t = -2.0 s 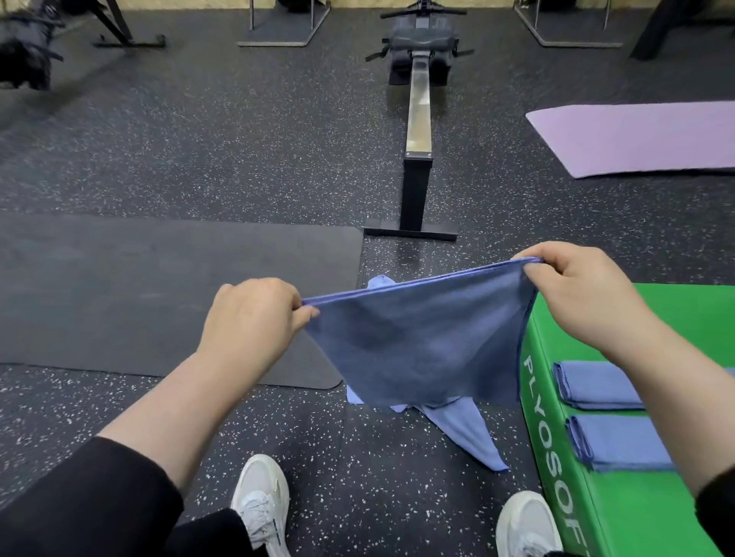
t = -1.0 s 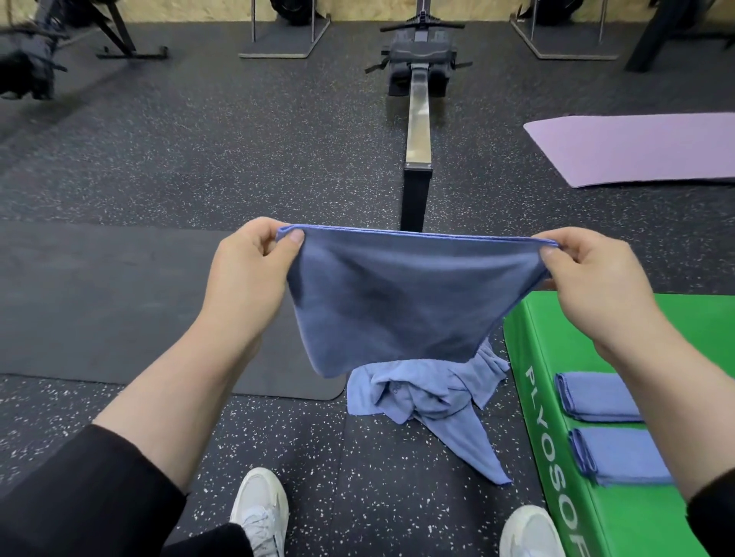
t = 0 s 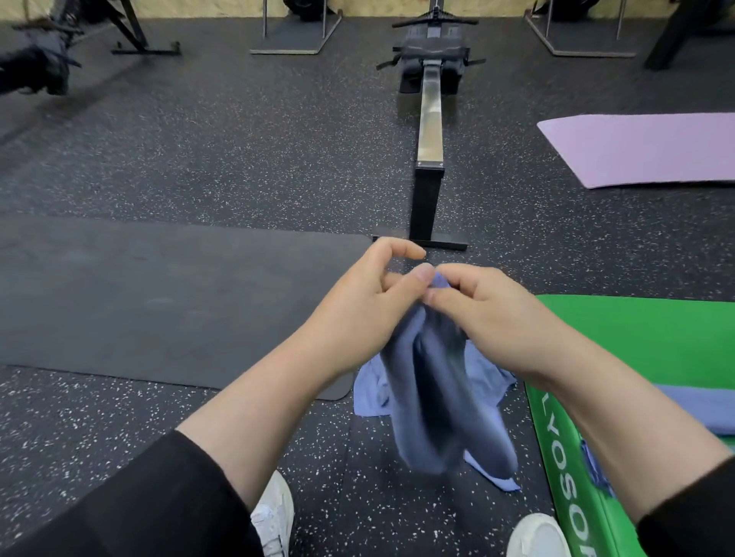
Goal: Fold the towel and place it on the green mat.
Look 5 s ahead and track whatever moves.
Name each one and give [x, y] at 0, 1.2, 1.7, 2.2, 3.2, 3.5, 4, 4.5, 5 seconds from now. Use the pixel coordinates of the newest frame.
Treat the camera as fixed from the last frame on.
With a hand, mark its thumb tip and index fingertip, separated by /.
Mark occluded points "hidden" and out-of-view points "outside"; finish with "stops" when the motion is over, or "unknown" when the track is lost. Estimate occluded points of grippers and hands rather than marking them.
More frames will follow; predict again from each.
blue yoga towel: [442, 379] [436, 310] [429, 352] [433, 350] [443, 351] [430, 351] [429, 320] [436, 341] [437, 331]
left hand: [427, 268]/[427, 255] [321, 264]/[317, 288] [362, 276]/[357, 295] [430, 302]/[404, 333] [436, 364]/[429, 316] [404, 320]/[370, 315] [384, 284]/[358, 286] [384, 316]/[418, 306] [392, 314]/[362, 324]
right hand: [418, 291]/[425, 310] [560, 278]/[551, 274] [523, 300]/[523, 305] [451, 313]/[453, 333] [469, 296]/[448, 306] [486, 297]/[462, 299] [494, 273]/[477, 276] [492, 278]/[472, 278] [490, 280]/[477, 285]

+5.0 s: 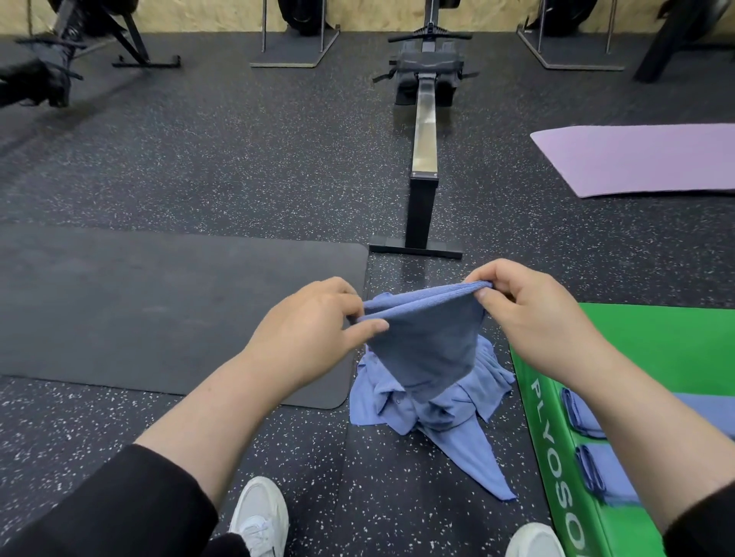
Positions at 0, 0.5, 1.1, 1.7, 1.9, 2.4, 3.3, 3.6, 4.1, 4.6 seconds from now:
blue yoga towel: [427, 339] [421, 343] [424, 359] [410, 316] [423, 328] [407, 348] [436, 339] [421, 343] [409, 340] [469, 319]
left hand: [383, 322]/[353, 332] [377, 297]/[374, 302] [402, 313]/[390, 324] [377, 283]/[413, 291] [383, 290]/[416, 287] [427, 316]/[412, 326] [423, 371]/[418, 347] [403, 316]/[405, 327] [416, 364]/[402, 358] [376, 390]/[363, 388]
right hand: [478, 289]/[465, 293] [481, 281]/[468, 286] [447, 304]/[437, 314] [399, 320]/[406, 322] [421, 301]/[424, 298] [418, 310]/[413, 292] [478, 264]/[468, 258] [418, 304]/[412, 293] [443, 281]/[436, 278] [577, 250]/[563, 252]

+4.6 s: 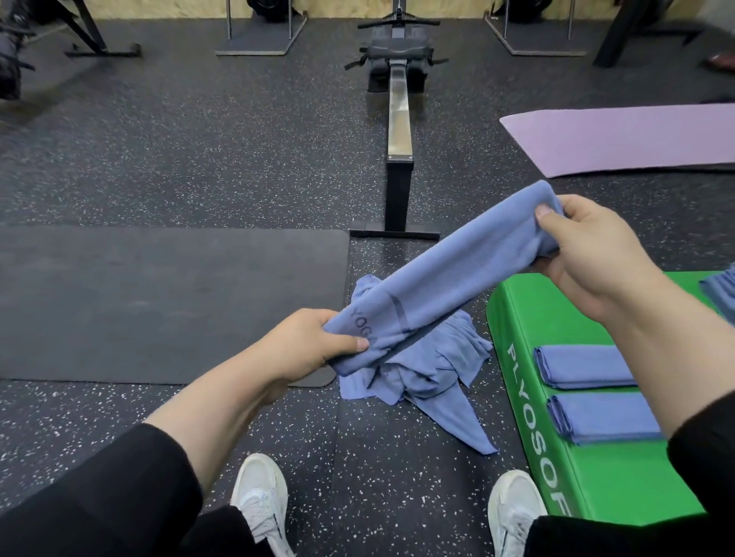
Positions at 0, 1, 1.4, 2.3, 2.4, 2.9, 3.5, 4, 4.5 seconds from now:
blue yoga towel: [446, 276] [434, 277] [388, 294] [380, 286] [382, 278] [390, 321] [372, 244] [389, 268] [410, 306]
left hand: [366, 346]/[354, 346] [358, 293]/[328, 255] [397, 265]/[398, 222] [323, 215]/[339, 233] [321, 214]/[339, 227] [361, 261]/[342, 292] [383, 265]/[390, 279] [384, 270]/[389, 278] [403, 351]/[394, 347]
right hand: [536, 209]/[524, 211] [501, 220]/[501, 221] [407, 253]/[397, 244] [411, 249]/[438, 253] [422, 236]/[452, 243] [405, 261]/[427, 270] [393, 226]/[386, 272] [411, 231]/[394, 217] [453, 222]/[445, 219]

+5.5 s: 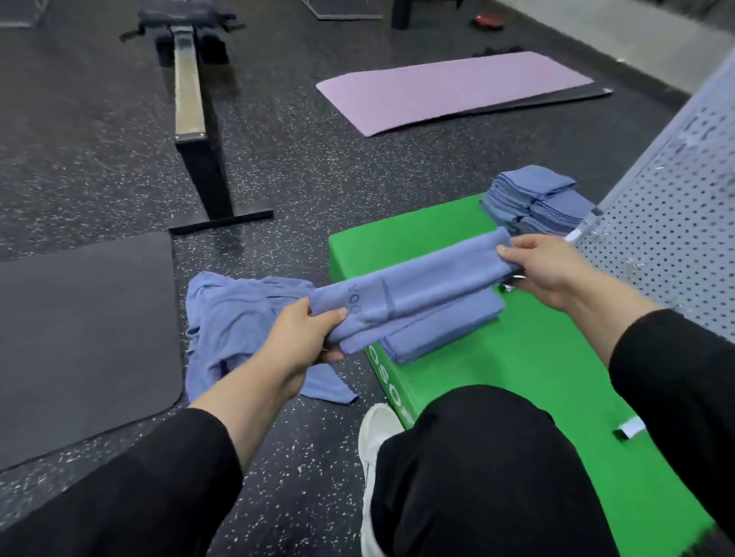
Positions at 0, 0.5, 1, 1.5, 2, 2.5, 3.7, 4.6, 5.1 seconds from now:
blue yoga towel: [416, 287] [442, 322] [439, 324] [401, 341] stops
blue yoga towel: [239, 327] [239, 327] [239, 327] [239, 327] [239, 327] [215, 320] [55, 305] [82, 293] [52, 284]
left hand: [344, 312]/[344, 310] [396, 333]/[397, 339] [415, 352]/[407, 324] [287, 314]/[281, 316] [158, 348]/[156, 353] [169, 331]/[169, 335] [76, 228]/[69, 266] [39, 283]/[46, 251] [46, 240]/[69, 254]
right hand: [496, 250]/[494, 252] [502, 295]/[502, 299] [462, 312]/[474, 301] [318, 297]/[321, 289] [237, 339]/[242, 320] [231, 311]/[240, 310] [84, 246]/[101, 239] [136, 227]/[142, 238] [111, 236]/[135, 249]

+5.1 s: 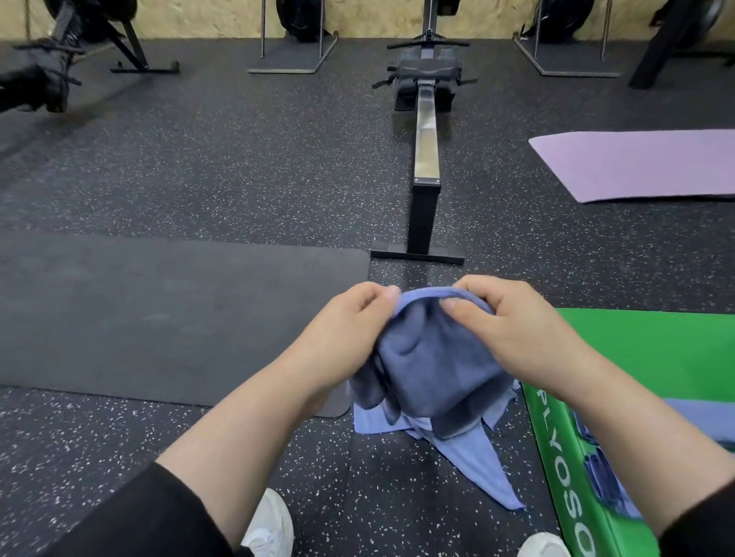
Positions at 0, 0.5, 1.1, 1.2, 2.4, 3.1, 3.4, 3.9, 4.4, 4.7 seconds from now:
blue yoga towel: [431, 358] [430, 366] [471, 393] [463, 400] [418, 394] [424, 372] [408, 398] [427, 337] [419, 405] [401, 355]
left hand: [397, 294]/[406, 309] [314, 296]/[329, 297] [436, 330]/[442, 311] [430, 330]/[430, 331] [410, 309]/[397, 325] [422, 320]/[423, 291] [400, 296]/[388, 304] [411, 315]/[413, 269] [421, 341]/[424, 337] [362, 292]/[357, 305]
right hand: [441, 302]/[453, 319] [476, 279]/[495, 305] [438, 307]/[441, 336] [440, 308]/[437, 332] [433, 329]/[435, 335] [426, 308]/[414, 317] [440, 327]/[436, 330] [433, 307]/[450, 329] [422, 334]/[422, 342] [440, 333]/[461, 344]

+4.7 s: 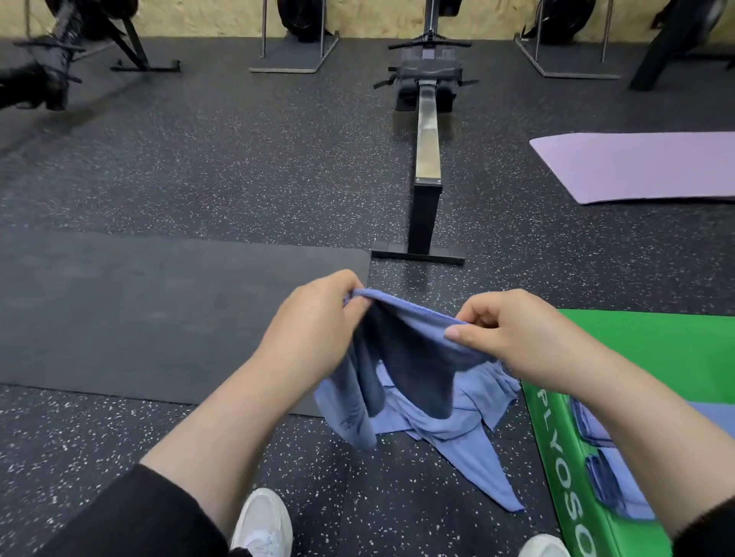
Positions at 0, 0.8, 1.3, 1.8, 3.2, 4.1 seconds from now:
blue yoga towel: [402, 356] [420, 398] [421, 366] [438, 371] [443, 378] [432, 359]
left hand: [364, 292]/[360, 305] [420, 314]/[415, 276] [434, 315]/[448, 320] [431, 339]/[439, 291] [322, 347]/[349, 340] [326, 283]/[335, 292]
right hand: [444, 334]/[464, 345] [434, 324]/[414, 327] [436, 309]/[424, 313] [461, 316]/[439, 321] [554, 306]/[540, 308] [563, 311]/[550, 318]

